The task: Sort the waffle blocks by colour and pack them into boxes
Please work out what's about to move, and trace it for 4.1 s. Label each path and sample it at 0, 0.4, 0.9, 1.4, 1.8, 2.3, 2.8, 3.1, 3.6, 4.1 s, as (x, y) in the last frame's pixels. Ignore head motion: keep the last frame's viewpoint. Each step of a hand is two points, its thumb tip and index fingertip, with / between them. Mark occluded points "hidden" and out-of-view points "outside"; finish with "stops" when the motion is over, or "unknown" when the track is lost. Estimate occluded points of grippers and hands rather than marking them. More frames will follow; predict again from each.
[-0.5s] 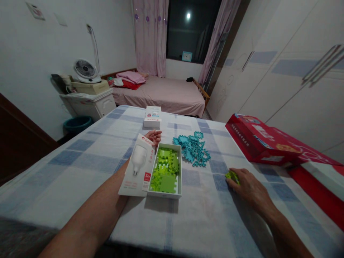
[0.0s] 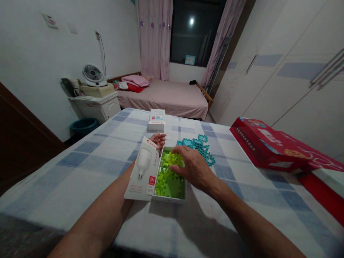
white lid with light bulb picture: (143, 170) (143, 170) (143, 170) (143, 170) (143, 170) (145, 169) (164, 161) (163, 173) (179, 173) (173, 177)
right hand: (172, 166)/(172, 155) (170, 168)/(170, 162) (172, 164)/(169, 163) (170, 161)/(172, 162) (168, 160)/(170, 159) (181, 162)/(180, 163) (179, 160)/(168, 157) (177, 165)/(169, 163) (188, 170)/(184, 163) (183, 174)/(181, 162)

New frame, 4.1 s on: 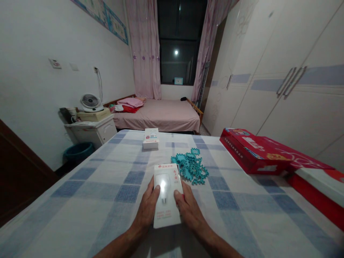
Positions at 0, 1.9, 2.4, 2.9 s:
white box tray with green blocks: (168, 199) hidden (290, 197) (290, 197)
white lid with light bulb picture: (167, 194) hidden (300, 192) (300, 192)
narrow white box tray: (150, 145) (150, 145) (152, 141) (153, 138)
left hand: (161, 185)/(159, 174) (193, 193)/(199, 191) (162, 140)/(151, 135) (152, 140)/(148, 136)

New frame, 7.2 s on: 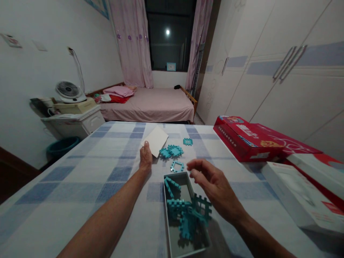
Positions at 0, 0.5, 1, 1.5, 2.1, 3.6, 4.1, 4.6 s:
large handful of teal waffle blocks: (182, 213) (182, 213) (165, 217) (167, 220) (169, 215) stops
teal waffle block: (201, 208) (195, 207) (171, 205) hidden hidden hidden hidden hidden
small bunch of teal waffle blocks: (206, 174) (206, 174) (206, 174) (206, 174) (204, 174) (176, 204) (176, 210) hidden
right hand: (191, 174)/(185, 171) (196, 209)/(182, 203) (170, 211)/(161, 199) (167, 193)/(166, 190) (205, 172)/(203, 165) (177, 212)/(165, 192) (176, 166)/(176, 161) (182, 164)/(183, 165)

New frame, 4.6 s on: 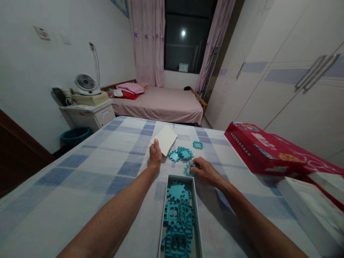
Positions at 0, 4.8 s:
cluster of teal waffle blocks: (184, 153) (179, 227)
right hand: (191, 167)/(192, 168) (191, 239)/(180, 238)

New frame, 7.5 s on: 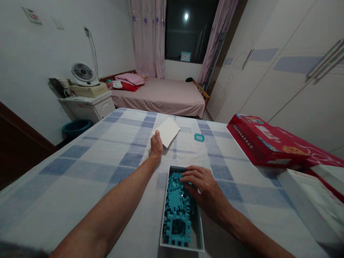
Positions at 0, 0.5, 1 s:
teal waffle block: (199, 137) (199, 138) (200, 151)
right hand: (185, 185)/(180, 183) (196, 141)/(199, 135) (207, 148)/(203, 153)

